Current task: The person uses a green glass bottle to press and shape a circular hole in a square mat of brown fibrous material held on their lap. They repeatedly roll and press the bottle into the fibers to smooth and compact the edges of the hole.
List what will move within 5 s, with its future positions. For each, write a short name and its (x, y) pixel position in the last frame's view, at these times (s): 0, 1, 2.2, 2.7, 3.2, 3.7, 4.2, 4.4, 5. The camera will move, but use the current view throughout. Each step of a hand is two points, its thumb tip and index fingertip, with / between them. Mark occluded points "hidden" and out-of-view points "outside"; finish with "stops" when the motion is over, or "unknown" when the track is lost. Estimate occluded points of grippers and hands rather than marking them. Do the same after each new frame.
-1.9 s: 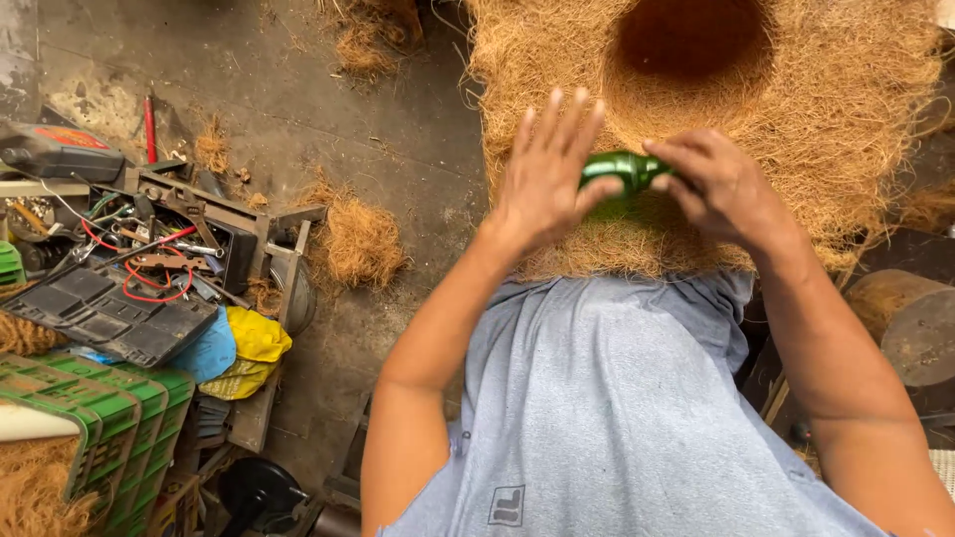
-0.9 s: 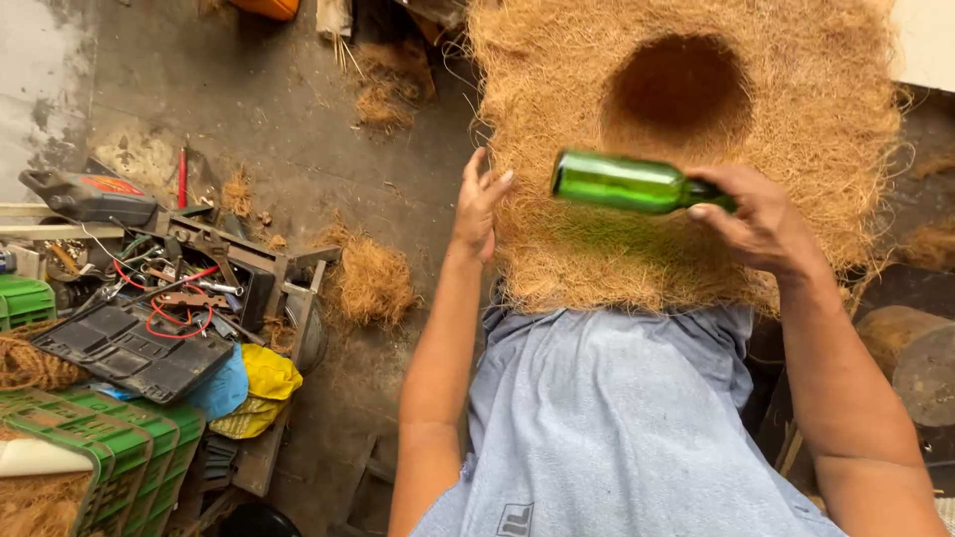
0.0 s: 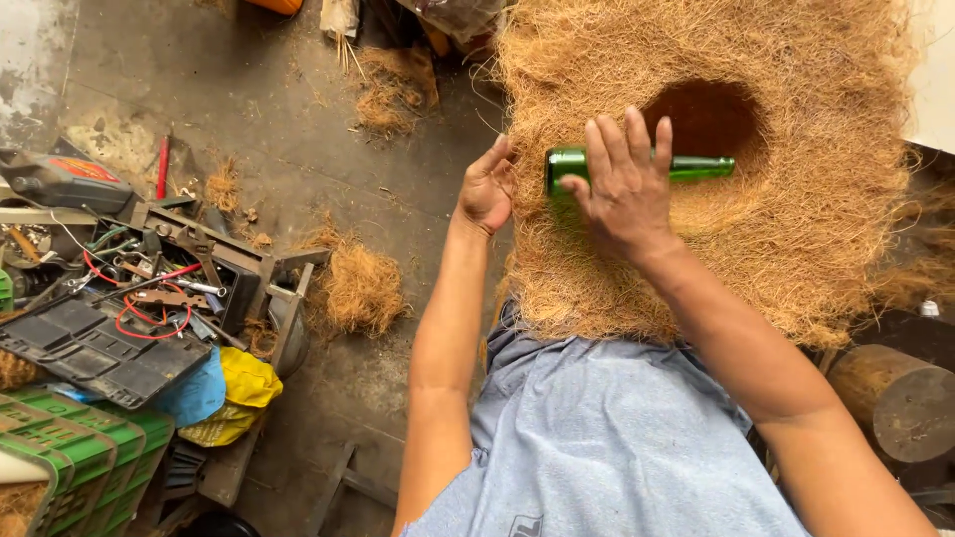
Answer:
green glass bottle: (639, 169) (626, 131) (617, 160) (616, 151) (616, 177) (620, 154) (623, 185) stops
left hand: (498, 142)/(512, 138) (528, 174)/(527, 165) (530, 180)/(533, 171) (533, 184)/(532, 170) (516, 186)/(518, 172) (527, 195)/(522, 171) (526, 201)/(523, 178) (535, 200)/(525, 178) (527, 191)/(524, 177)
right hand: (561, 182)/(589, 122) (547, 135)/(558, 96) (537, 194)/(540, 145) (533, 170)/(540, 128) (541, 238)/(541, 180) (532, 189)/(541, 127) (555, 238)/(549, 198) (559, 242)/(552, 203) (548, 232)/(542, 188)

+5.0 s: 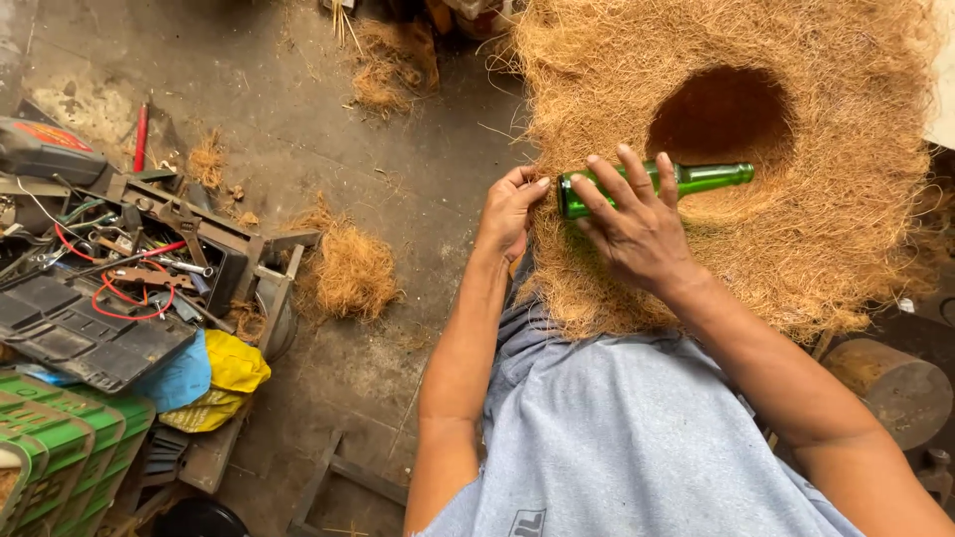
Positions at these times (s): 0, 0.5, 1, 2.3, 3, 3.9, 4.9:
green glass bottle: (654, 185) (647, 183) (646, 142) (638, 152) stops
left hand: (545, 181)/(541, 167) (541, 182)/(540, 166) (545, 172)/(542, 157) (535, 100)/(533, 96) (523, 68)/(522, 83) (515, 38)/(517, 37) outside
right hand: (575, 224)/(570, 178) (562, 229)/(566, 179) (556, 138)/(584, 116) (572, 184)/(578, 124) (571, 181)/(578, 125) (572, 175)/(581, 124) (565, 177)/(583, 122)

